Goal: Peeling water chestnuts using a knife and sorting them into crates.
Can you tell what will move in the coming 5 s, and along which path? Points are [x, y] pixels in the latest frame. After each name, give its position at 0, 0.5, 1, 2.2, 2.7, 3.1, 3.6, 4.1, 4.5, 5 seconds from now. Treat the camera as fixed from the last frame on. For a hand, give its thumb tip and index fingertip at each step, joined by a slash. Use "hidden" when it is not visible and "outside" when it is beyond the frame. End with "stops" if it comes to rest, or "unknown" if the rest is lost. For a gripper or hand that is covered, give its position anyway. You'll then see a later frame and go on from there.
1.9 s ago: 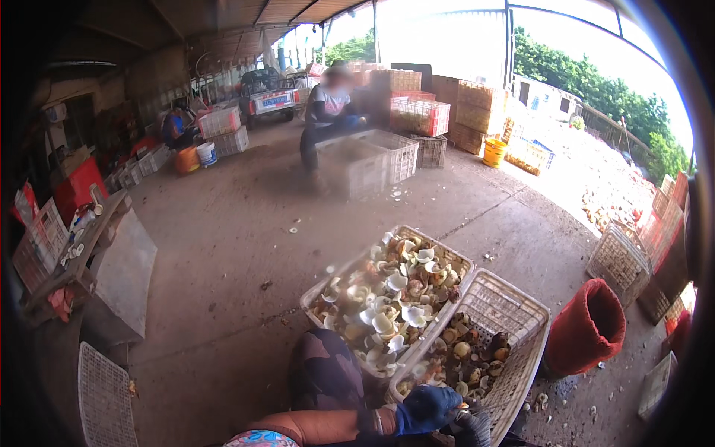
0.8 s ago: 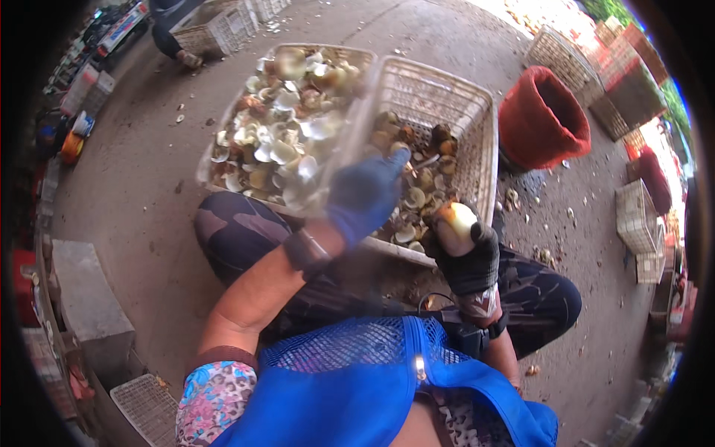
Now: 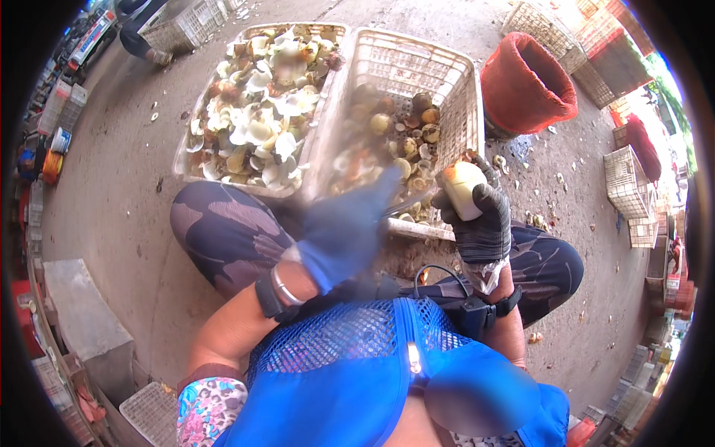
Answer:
curved paring knife: [410, 201] [408, 184] [401, 151] [415, 187] [411, 193] [395, 164] [411, 154] [401, 155] hidden hidden
pale oval bulb: [464, 189] [429, 199] [438, 190] [448, 209] [441, 204] [436, 204] [431, 199] [427, 182] [461, 158] [572, 63]
left hand: [376, 210]/[394, 171] [395, 190]/[409, 170] [418, 174]/[425, 156] [401, 211]/[405, 181] [398, 216]/[404, 185] [401, 192]/[408, 172] [417, 179]/[412, 176] [405, 172]/[394, 158] [384, 165]/[373, 149] [387, 188]/[378, 181]
right hand: [479, 187]/[459, 154] [448, 201]/[423, 172] [446, 208]/[447, 152] [455, 251]/[453, 228] [459, 268]/[452, 238] [436, 217]/[439, 165] [410, 219]/[433, 174] [413, 195]/[424, 162] [480, 158]/[451, 147] [502, 108]/[491, 97]

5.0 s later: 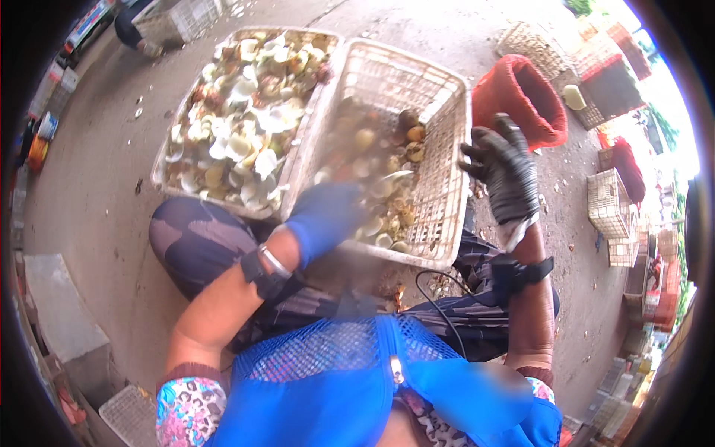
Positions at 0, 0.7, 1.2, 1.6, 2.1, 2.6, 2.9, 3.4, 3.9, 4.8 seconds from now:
curved paring knife: hidden [294, 72] [313, 85] [387, 138] [415, 201] [410, 187] [406, 180] [415, 229] [423, 246] [421, 212]
round brown-skinned bulb: [364, 139] [364, 139] [376, 137] [406, 146] [420, 194] [443, 235] [450, 216] [444, 223] [421, 240] [437, 226]
left hand: [368, 212]/[358, 203] [313, 98]/[318, 94] [313, 115]/[314, 102] [350, 153]/[366, 116] [383, 193]/[387, 149] [368, 193]/[366, 159] [396, 219]/[409, 176] [371, 228]/[397, 193] [388, 240]/[391, 194] [403, 235]/[415, 208]
right hand: [494, 138]/[483, 124] [371, 148]/[385, 136] [374, 132]/[373, 128] [405, 157]/[396, 136] [408, 211]/[415, 174] [424, 266]/[434, 215] [449, 248]/[463, 172] [444, 277]/[450, 245] [401, 257]/[426, 192] [460, 285]/[456, 261]

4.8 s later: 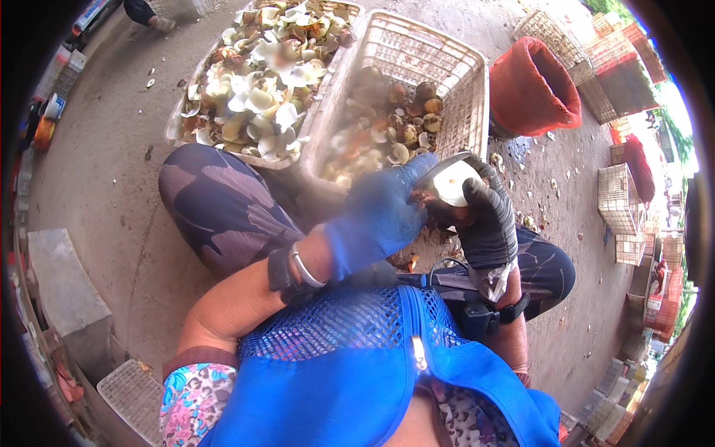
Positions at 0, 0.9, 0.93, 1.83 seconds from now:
curved paring knife: [440, 168] [431, 158] [430, 159] [412, 138]
round brown-skinned bulb: [452, 189] [466, 167] [464, 166] [451, 175]
left hand: [422, 190]/[435, 163] [410, 173]/[426, 132] [411, 172]/[426, 133] [414, 166]/[425, 133]
right hand: [476, 250]/[471, 225] [504, 164]/[467, 141] [498, 165]/[462, 143] [483, 175]/[451, 143]

